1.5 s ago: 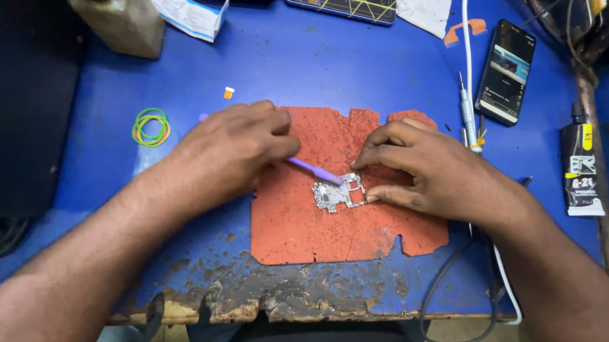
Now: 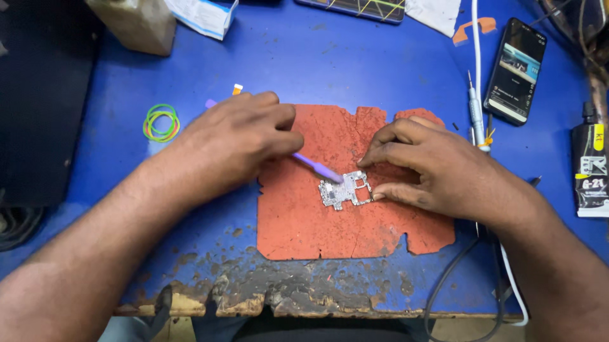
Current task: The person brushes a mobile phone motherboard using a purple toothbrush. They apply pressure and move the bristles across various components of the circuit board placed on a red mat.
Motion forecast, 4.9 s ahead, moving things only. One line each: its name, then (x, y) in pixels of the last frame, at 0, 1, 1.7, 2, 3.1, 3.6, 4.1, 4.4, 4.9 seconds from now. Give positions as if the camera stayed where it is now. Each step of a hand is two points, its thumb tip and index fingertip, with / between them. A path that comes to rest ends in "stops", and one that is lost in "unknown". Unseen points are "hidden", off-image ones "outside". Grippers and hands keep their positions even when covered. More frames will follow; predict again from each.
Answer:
purple toothbrush: (296, 156) (321, 187) (304, 164) (299, 158) (309, 166) (320, 176) (310, 165) (311, 164) (306, 159)
left hand: (281, 159)/(293, 152) (297, 176)/(309, 171) (287, 165)/(302, 161) (285, 160)/(300, 154) (288, 164)/(297, 160) (298, 175)/(303, 170) (292, 165)/(296, 160) (292, 163)/(299, 158) (288, 159)/(291, 155)

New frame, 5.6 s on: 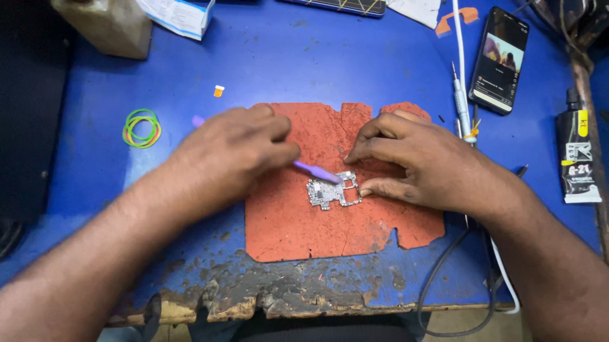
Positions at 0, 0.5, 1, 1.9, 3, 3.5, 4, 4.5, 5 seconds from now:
purple toothbrush: (296, 164) (286, 157) (285, 156) (339, 188) (371, 149) (375, 139) (362, 151) (371, 142) (365, 157)
left hand: (278, 164)/(282, 160) (260, 161)/(271, 158) (265, 158)/(272, 154) (343, 195)/(341, 191) (290, 94)/(299, 83) (294, 131)/(303, 120) (287, 132)/(305, 121) (287, 135)/(305, 127) (291, 136)/(305, 128)
right hand: (362, 198)/(349, 161) (362, 200)/(348, 163) (364, 200)/(351, 164) (358, 204)/(338, 189) (389, 141)/(382, 140) (379, 138)/(371, 138) (375, 145)/(370, 147) (380, 143)/(376, 144) (377, 150)/(368, 150)

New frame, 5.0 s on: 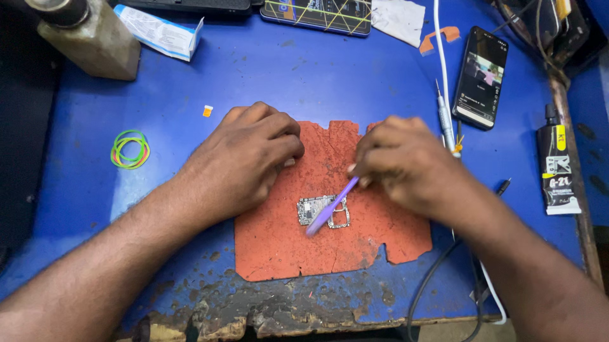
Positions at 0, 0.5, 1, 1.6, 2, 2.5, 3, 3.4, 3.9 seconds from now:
purple toothbrush: (354, 181) (365, 171) (375, 160) (371, 159) (368, 164) (355, 177) (354, 172) (351, 181) (367, 157)
phone motherboard: (323, 212) (333, 195) (329, 193) (329, 197) (323, 205) (321, 208) stops
left hand: (280, 163)/(295, 156) (282, 164)/(296, 154) (312, 224)/(311, 172) (305, 214)/(306, 180) (291, 209)/(305, 179) (288, 206)/(308, 182) (290, 207)/(308, 184) (294, 207)/(310, 185) (293, 208)/(313, 186)
right hand: (365, 175)/(357, 176) (367, 169)/(361, 168) (380, 161)/(377, 152) (376, 158)/(376, 153) (373, 166)/(371, 158) (369, 172)/(361, 170) (368, 169)/(360, 175) (370, 166)/(364, 174) (372, 158)/(366, 154)

